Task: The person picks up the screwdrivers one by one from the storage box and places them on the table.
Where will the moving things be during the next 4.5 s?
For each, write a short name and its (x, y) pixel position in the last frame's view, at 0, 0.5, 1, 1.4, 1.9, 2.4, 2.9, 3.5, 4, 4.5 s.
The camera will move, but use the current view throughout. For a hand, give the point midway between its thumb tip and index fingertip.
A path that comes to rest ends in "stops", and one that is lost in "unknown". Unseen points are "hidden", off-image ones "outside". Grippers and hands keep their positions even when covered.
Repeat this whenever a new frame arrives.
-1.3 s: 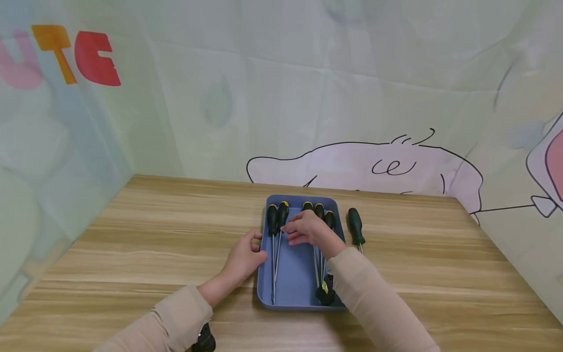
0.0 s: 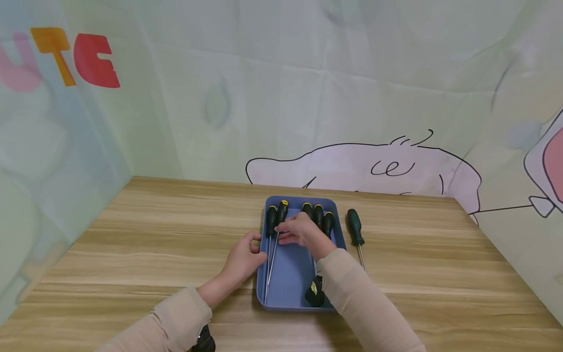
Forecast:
black and yellow flathead screwdriver: (275, 245) (274, 245) (276, 243) (277, 244) (282, 242) (285, 240) (287, 238) (293, 236) (299, 235) (308, 234)
right hand: (269, 226) (270, 226) (270, 224) (271, 223) (274, 220) (277, 217) (279, 217) (284, 213) (290, 212) (299, 212)

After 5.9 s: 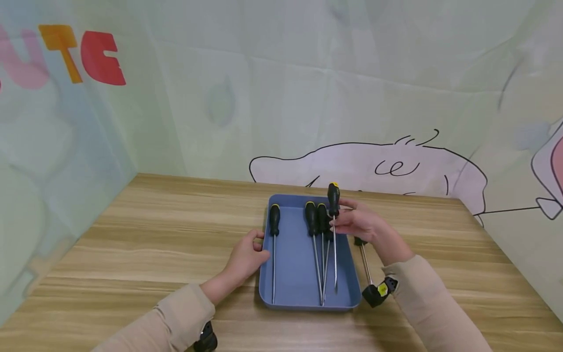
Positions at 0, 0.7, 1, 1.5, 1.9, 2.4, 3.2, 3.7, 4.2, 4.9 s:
black and yellow flathead screwdriver: (334, 233) (350, 235) (353, 237) (361, 239) (367, 241) (373, 244) (376, 249) (375, 251) (374, 253) (371, 253)
right hand: (324, 210) (337, 213) (340, 215) (349, 217) (355, 219) (361, 223) (363, 228) stops

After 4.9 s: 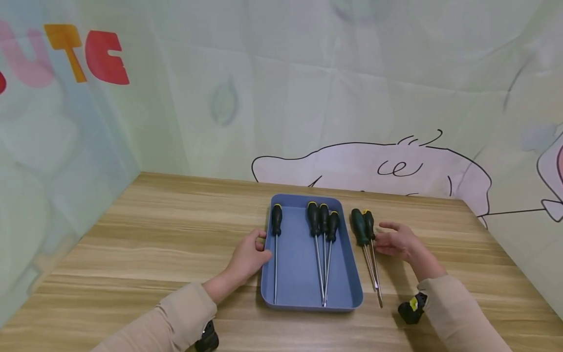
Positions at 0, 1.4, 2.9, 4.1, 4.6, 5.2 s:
right hand: (365, 231) (358, 218) (330, 216) (307, 216) (299, 217) (290, 220)

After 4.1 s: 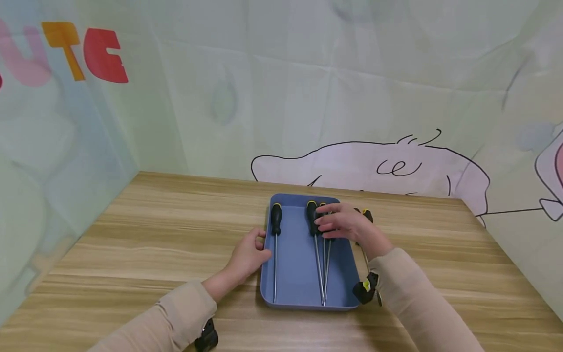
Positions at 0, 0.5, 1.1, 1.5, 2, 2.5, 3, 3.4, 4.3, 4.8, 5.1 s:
right hand: (307, 215) (298, 216) (289, 220) (285, 220) (280, 221) (275, 223) (270, 224) (267, 223) stops

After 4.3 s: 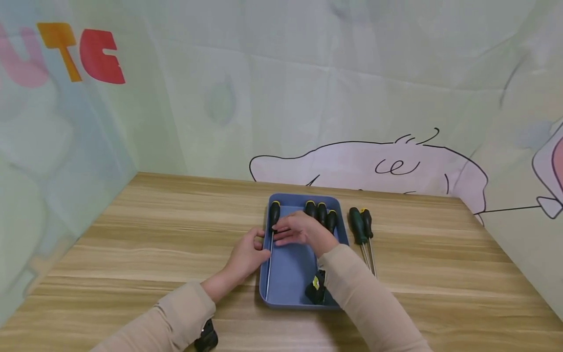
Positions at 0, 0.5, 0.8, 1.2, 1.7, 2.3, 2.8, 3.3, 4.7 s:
long black and yellow screwdriver: (271, 247) (272, 246) (272, 246) (273, 246) (274, 243) (275, 241) (280, 239) (286, 239) (309, 242)
right hand: (264, 224) (262, 225) (264, 225) (265, 226) (266, 221) (266, 217) (270, 214) (275, 213) (297, 213)

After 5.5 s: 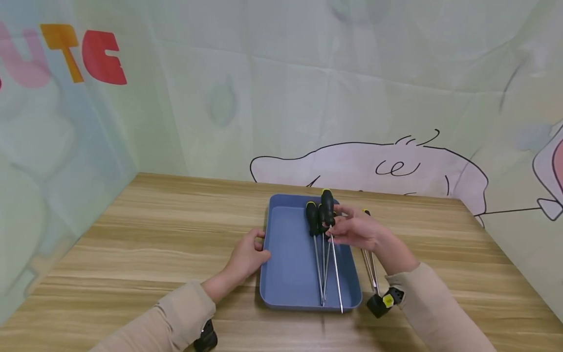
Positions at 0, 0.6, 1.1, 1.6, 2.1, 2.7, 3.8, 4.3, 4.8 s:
long black and yellow screwdriver: (333, 246) (348, 247) (359, 247) (369, 249) (374, 251) (380, 251) stops
right hand: (319, 217) (331, 218) (342, 220) (354, 224) (361, 226) (365, 227) (369, 231) stops

